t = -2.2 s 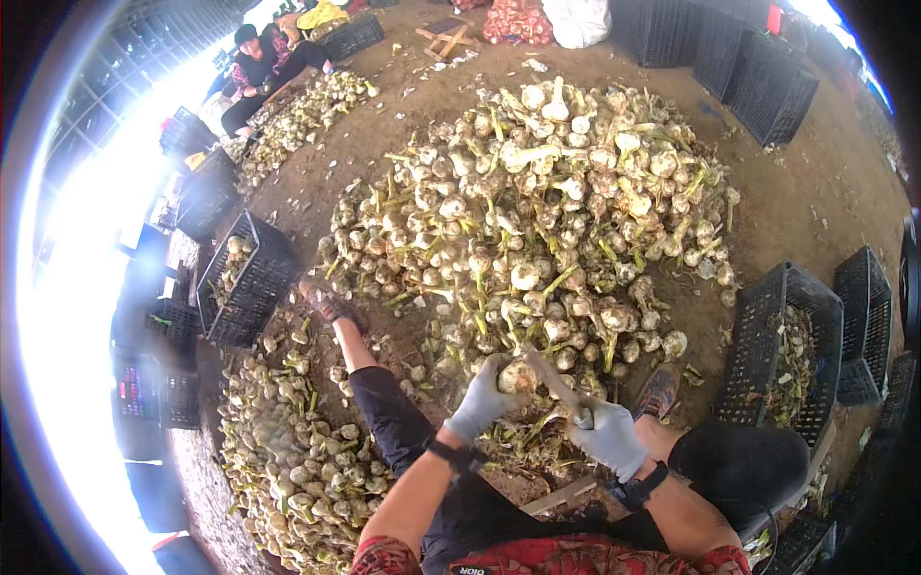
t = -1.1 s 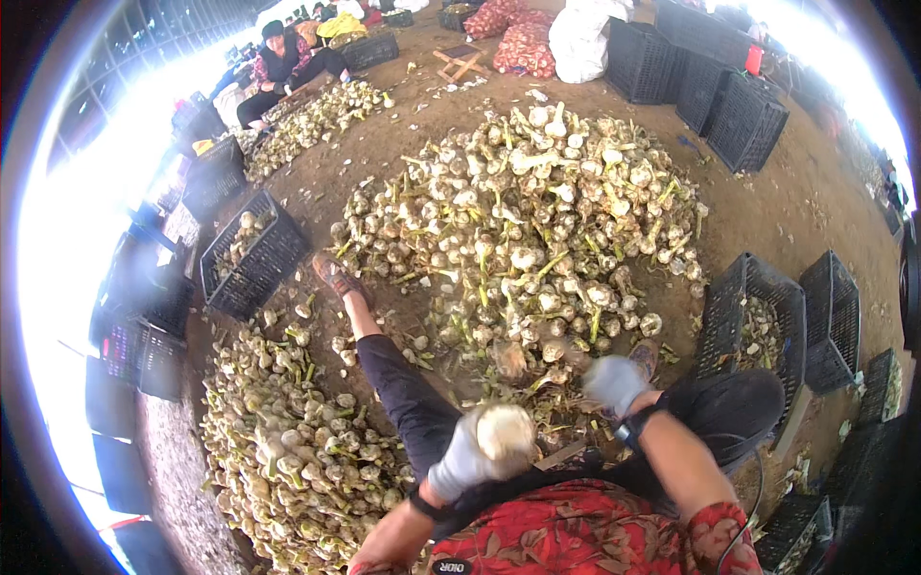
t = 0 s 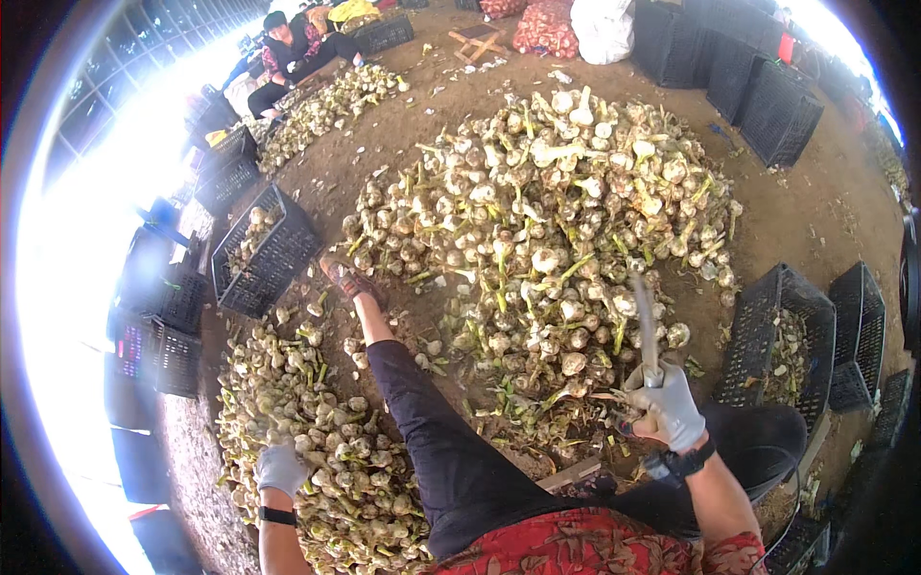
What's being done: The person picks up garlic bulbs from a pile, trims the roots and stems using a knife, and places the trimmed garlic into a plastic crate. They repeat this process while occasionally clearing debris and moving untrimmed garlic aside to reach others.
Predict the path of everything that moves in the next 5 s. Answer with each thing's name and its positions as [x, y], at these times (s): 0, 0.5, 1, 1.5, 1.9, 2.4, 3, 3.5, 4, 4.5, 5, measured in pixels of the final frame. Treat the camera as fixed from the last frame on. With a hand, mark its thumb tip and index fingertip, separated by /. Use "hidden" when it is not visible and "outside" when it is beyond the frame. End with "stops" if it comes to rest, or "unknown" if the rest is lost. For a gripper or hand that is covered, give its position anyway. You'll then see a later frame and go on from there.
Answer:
broad-bladed knife with wooden handle: [648, 342] [617, 362] [599, 366] [532, 435] [526, 459] [529, 464] [535, 457] [514, 473] [593, 374] [600, 409] [610, 354]
garlic bulb with stem: hidden hidden [534, 346] [527, 409] [528, 428] [530, 434] [521, 443] [503, 441] [525, 457] [442, 404] hidden
left hand: [309, 465]/[293, 447] [500, 337]/[488, 339] [529, 382]/[527, 367] [538, 435]/[522, 394] [546, 446]/[531, 410] [544, 453]/[539, 420] [537, 459]/[530, 437] [532, 463]/[503, 419] [545, 492]/[538, 432] [441, 442]/[460, 422] [460, 378]/[465, 360]
right hand: [632, 400]/[632, 391] [600, 403]/[604, 397] [591, 401]/[592, 392] [566, 447]/[564, 428] [568, 466]/[568, 459] [567, 469]/[567, 462] [562, 456]/[562, 442] [551, 475]/[554, 460] [601, 406]/[597, 393] [631, 426]/[637, 423] [603, 390]/[604, 383]

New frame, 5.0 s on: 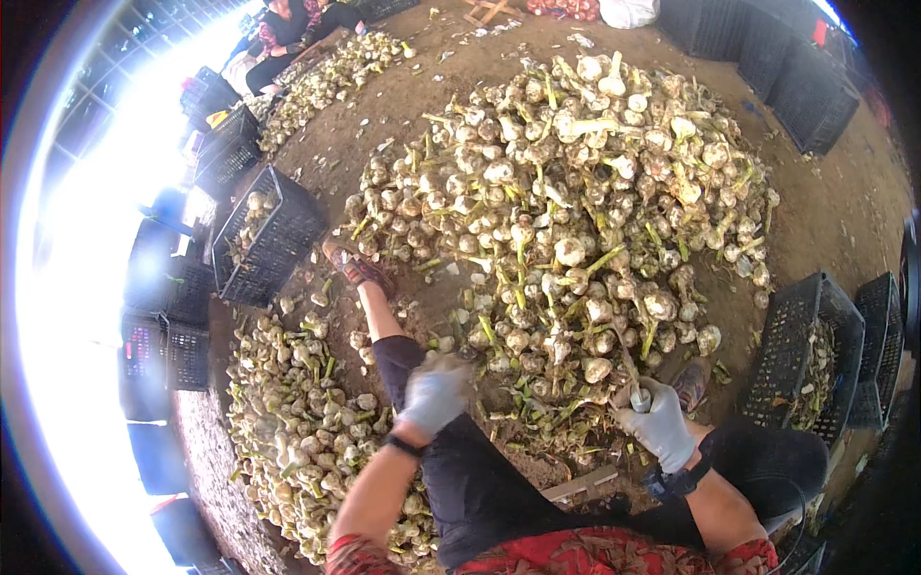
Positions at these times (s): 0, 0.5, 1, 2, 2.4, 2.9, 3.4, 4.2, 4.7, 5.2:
broad-bladed knife with wooden handle: [630, 371] [631, 375] [690, 394] [548, 442] [538, 461] [534, 475] [551, 465] [613, 406] [630, 357] [625, 368]
garlic bulb with green stem: hidden hidden hidden [547, 413] [528, 446] [524, 451] [542, 463] [412, 438] hidden hidden
left hand: [463, 387]/[468, 366] [518, 377]/[512, 362] [504, 387]/[484, 361] [561, 430]/[544, 387] [547, 471]/[535, 434] [538, 472]/[522, 446] [567, 484]/[542, 449] [433, 460]/[441, 435] [569, 391]/[578, 358] [562, 404]/[571, 389]
right hand: [620, 412]/[622, 404] [618, 410]/[618, 397] [643, 445]/[646, 420] [581, 453]/[582, 441] [571, 468]/[570, 456] [572, 480]/[574, 471] [584, 463]/[583, 450] [628, 435]/[637, 431] [612, 396]/[616, 386] [614, 403]/[616, 392]

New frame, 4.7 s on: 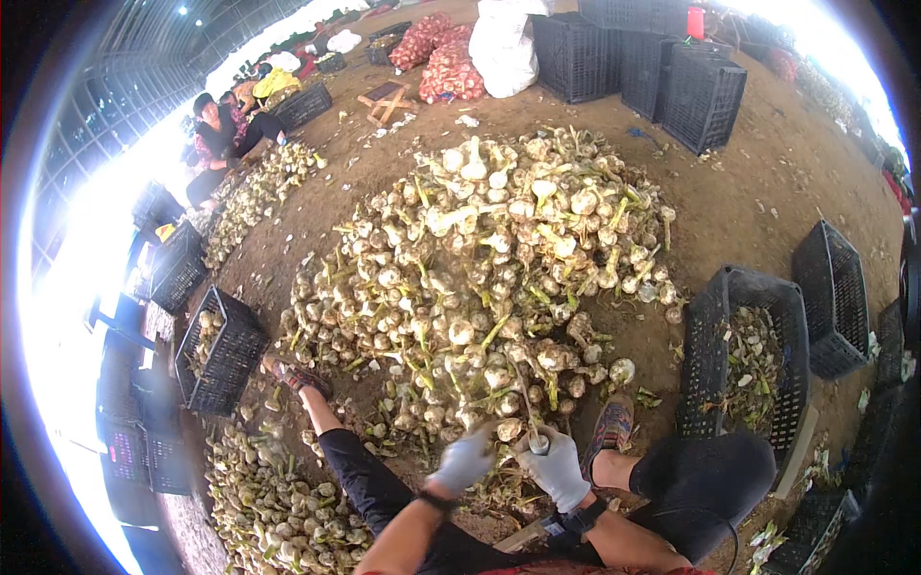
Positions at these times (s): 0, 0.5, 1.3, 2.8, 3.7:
broad-bladed knife with wooden handle: [528, 411] [525, 421] [457, 516] [478, 526] [553, 429]
round garlic bulb: hidden hidden [454, 493] [447, 521] [321, 529]
left hand: [491, 451]/[494, 421] [495, 463]/[502, 449] [463, 502]/[451, 475] [469, 545]/[467, 523] [336, 549]/[328, 524]
right hand: [517, 448]/[522, 438] [520, 454]/[525, 444] [494, 520]/[491, 508] [504, 514]/[499, 503] [581, 459]/[588, 456]

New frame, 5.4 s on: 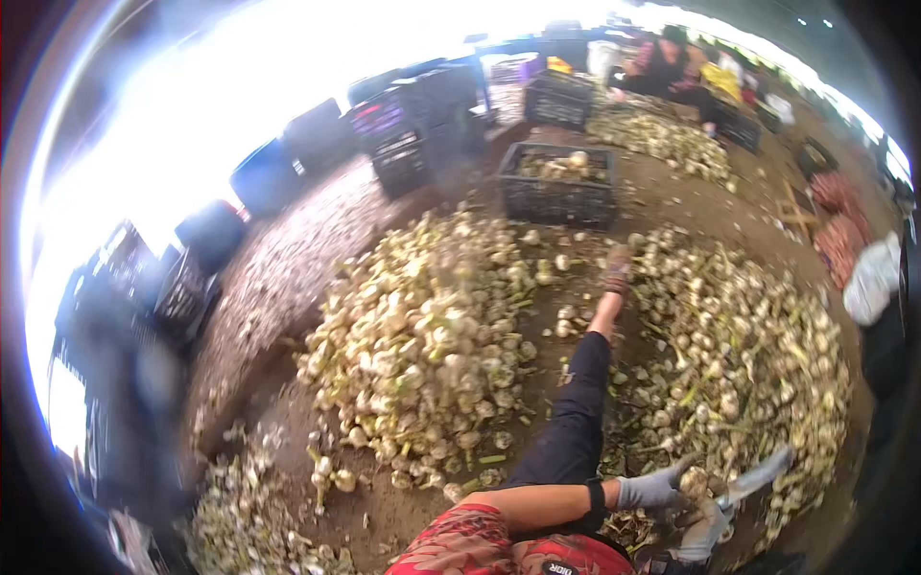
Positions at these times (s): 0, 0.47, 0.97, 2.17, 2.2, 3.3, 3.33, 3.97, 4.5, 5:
broad-bladed knife with wooden handle: [748, 483] [725, 459] [628, 488] [616, 498] [619, 497] [681, 495] [685, 492] [700, 478] [847, 468] hidden
dirt-stained garlic bulb: [695, 483] [688, 450] [647, 462] [633, 479] [631, 478] [629, 459] [630, 456] [497, 383] hidden hidden
clump of cut garlic roots and skins: hidden hidden hidden hidden hidden hidden hidden hidden [812, 482] [831, 493]
left hand: [681, 503]/[698, 454] [688, 476]/[688, 434] [647, 484]/[657, 452] [626, 503]/[640, 476] [626, 502]/[638, 473] [612, 480]/[642, 479] [612, 480]/[642, 476] [481, 404]/[489, 377] [663, 431]/[665, 420] [695, 472]/[704, 457]
right hand: [703, 502]/[710, 495] [689, 497]/[702, 479] [642, 501]/[650, 494] [627, 514]/[632, 506] [627, 513]/[632, 506] [672, 522]/[674, 521] [667, 516]/[670, 510] [696, 512]/[694, 507] [815, 483]/[822, 471] [834, 503]/[837, 492]

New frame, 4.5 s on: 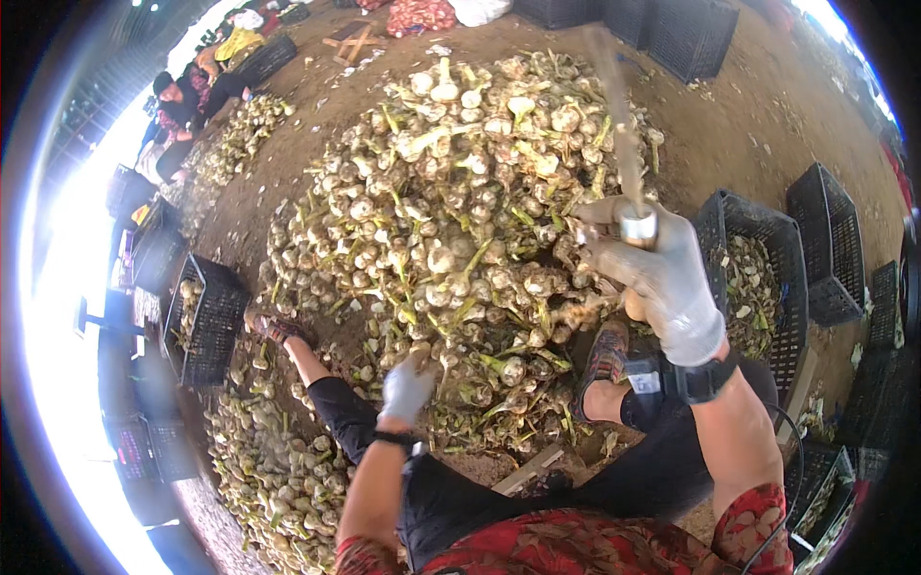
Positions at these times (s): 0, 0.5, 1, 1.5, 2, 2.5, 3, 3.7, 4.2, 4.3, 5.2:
broad-bladed knife with wooden handle: [626, 158] [714, 160] [741, 177] [739, 182] [722, 184] [668, 164] [581, 184] [462, 292] [475, 296] [479, 297] [500, 303]
clump of cut garlic roots and skins: [590, 252] [645, 221] [677, 220] [675, 234] [658, 243] [613, 264] [553, 278] [471, 334] [481, 342] [484, 343] [502, 355]
handful of garlic scraps: hidden hidden hidden hidden hidden hidden [537, 387] [477, 401] [177, 320] [165, 313] hidden
left hand: [434, 366]/[427, 352] [509, 334]/[499, 311] [499, 334]/[497, 321] [564, 423]/[564, 396] [556, 430]/[545, 400] [530, 419]/[526, 404] [549, 398]/[539, 378] [437, 381]/[454, 374] [147, 351]/[171, 334] [145, 358]/[162, 354] [411, 389]/[391, 380]
right hand: [595, 249]/[589, 215] [672, 226]/[657, 194] [699, 229]/[685, 214] [697, 246]/[685, 217] [684, 254]/[669, 218] [634, 265]/[624, 234] [560, 279]/[552, 250] [468, 335]/[465, 317] [485, 343]/[491, 310] [487, 343]/[487, 316] [508, 360]/[509, 341]

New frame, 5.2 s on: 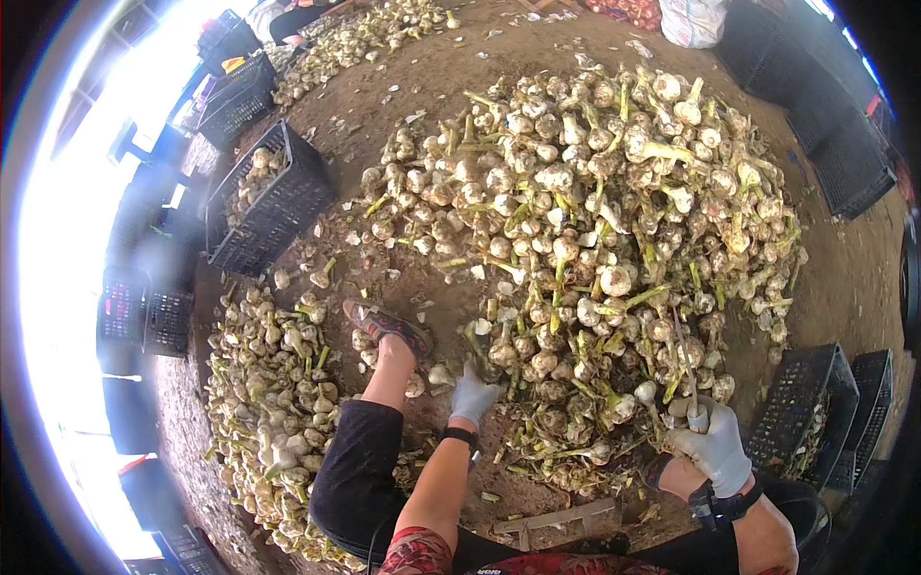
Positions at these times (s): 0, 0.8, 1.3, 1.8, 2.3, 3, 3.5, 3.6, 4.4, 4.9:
broad-bladed knife with wooden handle: [689, 377] [679, 335] [711, 305] [700, 306] hidden hidden hidden hidden hidden hidden
small bunch of garlic stem scraps: [478, 365] [209, 343] hidden hidden hidden hidden hidden hidden hidden hidden
bunch of untrimmed garlic bulbs: hidden hidden hidden [461, 178] [432, 181] [452, 285] [481, 326] [481, 326] hidden hidden
left hand: [494, 387]/[472, 366] [226, 355]/[242, 343] [359, 364]/[356, 358] [416, 349]/[396, 332] [371, 368]/[352, 357] [365, 364]/[341, 347] [362, 365]/[342, 349] [365, 365]/[344, 350] [406, 347]/[388, 341] [411, 367]/[401, 358]
right hand: [675, 436]/[678, 416] [690, 409]/[687, 368] [729, 325]/[737, 315] [721, 325]/[735, 318] [407, 180]/[413, 157] [434, 315]/[444, 292] [443, 224]/[450, 196] [450, 236]/[457, 209] [464, 318]/[455, 317] [491, 296]/[487, 290]

